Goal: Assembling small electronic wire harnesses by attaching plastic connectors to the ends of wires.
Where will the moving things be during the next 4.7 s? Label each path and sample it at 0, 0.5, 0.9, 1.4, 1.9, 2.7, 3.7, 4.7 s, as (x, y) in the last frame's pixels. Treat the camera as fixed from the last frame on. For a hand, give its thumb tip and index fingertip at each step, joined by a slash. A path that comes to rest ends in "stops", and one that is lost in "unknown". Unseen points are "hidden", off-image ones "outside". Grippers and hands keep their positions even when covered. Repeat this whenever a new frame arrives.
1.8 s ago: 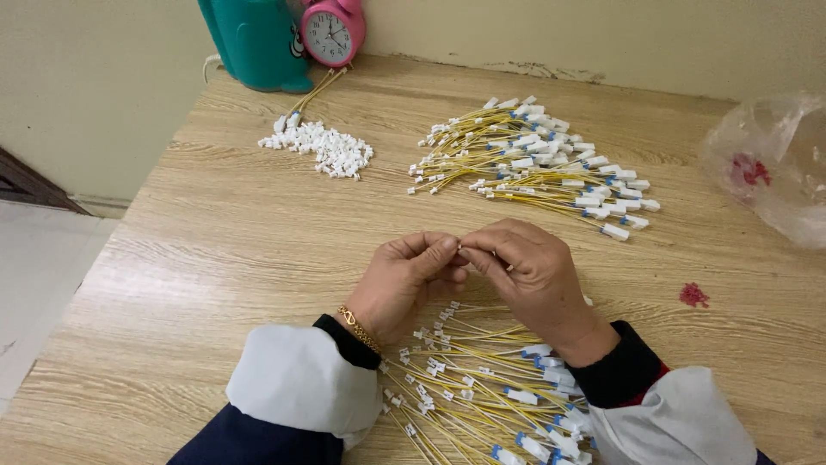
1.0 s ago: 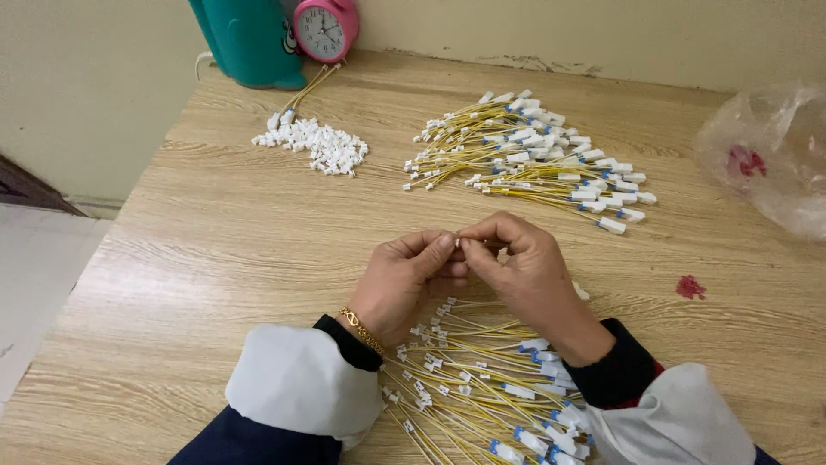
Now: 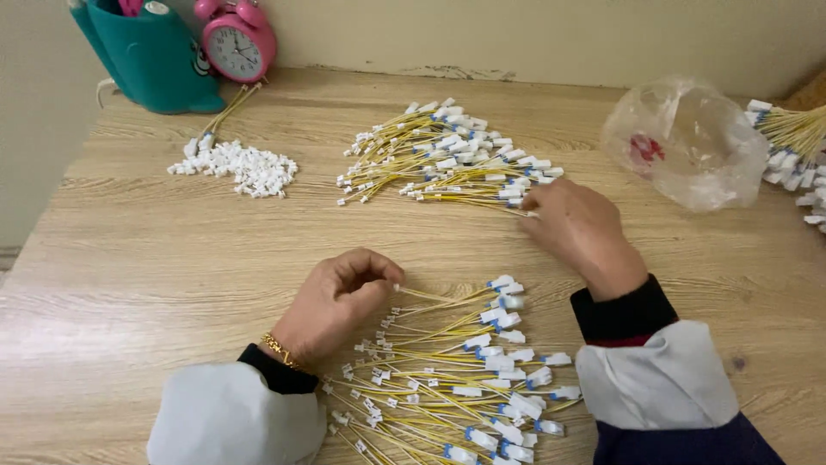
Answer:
yellow wire harness with white connectors: (480, 204) (470, 215) (460, 205) (445, 229) (451, 253) (443, 276) stops
left hand: (388, 299)/(401, 293) (389, 268)/(394, 258) (381, 262)/(386, 245) (370, 248)/(379, 234) (376, 256)/(381, 250) (376, 265)/(380, 254) (370, 267)/(378, 258) (372, 269)/(380, 261)
right hand: (524, 221)/(526, 214) (521, 226)/(518, 226) (522, 188)/(541, 225) (515, 204)/(538, 238) (528, 246)/(513, 239) (615, 243)/(607, 232) (629, 280)/(622, 283) (618, 284)/(624, 292)

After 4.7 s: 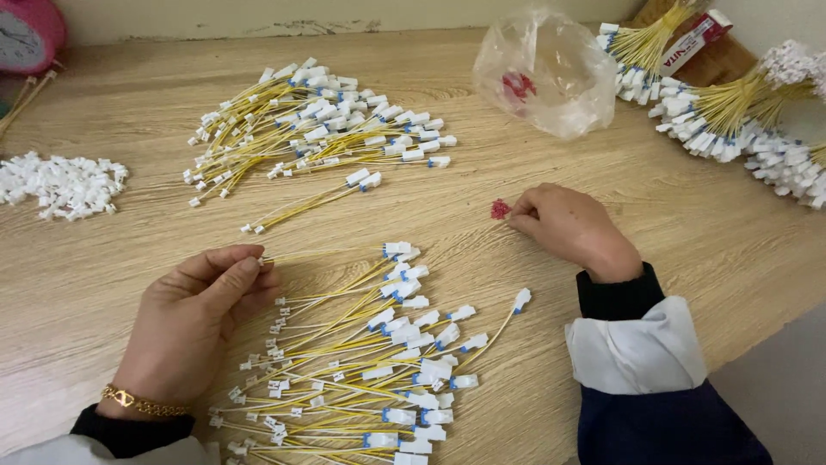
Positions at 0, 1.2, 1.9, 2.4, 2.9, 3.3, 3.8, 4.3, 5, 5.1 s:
yellow wire harness with white connectors: (336, 254) hidden (321, 271) (311, 276) (265, 259) (265, 254) (265, 267) (260, 261) stops
left hand: (251, 266)/(260, 255) (279, 252)/(289, 247) (274, 256)/(284, 256) (263, 251)/(277, 255) (264, 250)/(273, 253) (251, 250)/(248, 230) (252, 241)/(272, 243) (252, 242)/(272, 252) stops
right hand: (513, 220)/(521, 226) (274, 255)/(282, 250) (263, 260)/(259, 251) (256, 258)/(247, 247) (252, 253)/(237, 245) (263, 253)/(253, 248) (257, 254)/(242, 247) (258, 258)/(244, 255) (255, 255)/(239, 251) (256, 255)/(239, 249)

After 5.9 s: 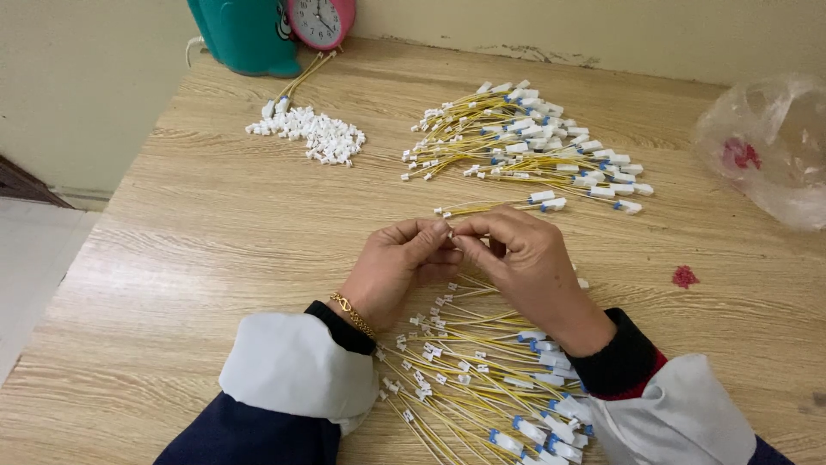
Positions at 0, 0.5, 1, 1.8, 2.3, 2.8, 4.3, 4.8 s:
yellow wire harness with white connectors: (453, 238) (453, 237) (452, 237) (453, 239) (455, 237) (457, 242) (511, 292) (511, 292)
right hand: (460, 233)/(452, 229) (459, 235)/(451, 229) (456, 236)/(451, 228) (457, 235)/(449, 228) (463, 236)/(456, 231) (458, 235)/(449, 233) (557, 218)/(553, 200) (595, 221)/(584, 209)

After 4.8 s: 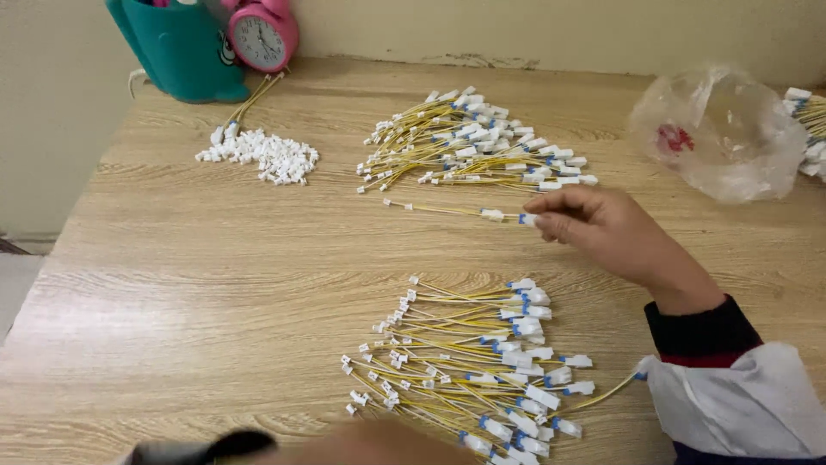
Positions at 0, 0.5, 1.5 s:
yellow wire harness with white connectors: (470, 213) (495, 227) (492, 246)
left hand: outside (409, 234)/(411, 218) (412, 249)/(418, 242)
right hand: (540, 216)/(530, 205) (572, 225)/(555, 227) (560, 264)/(555, 246)

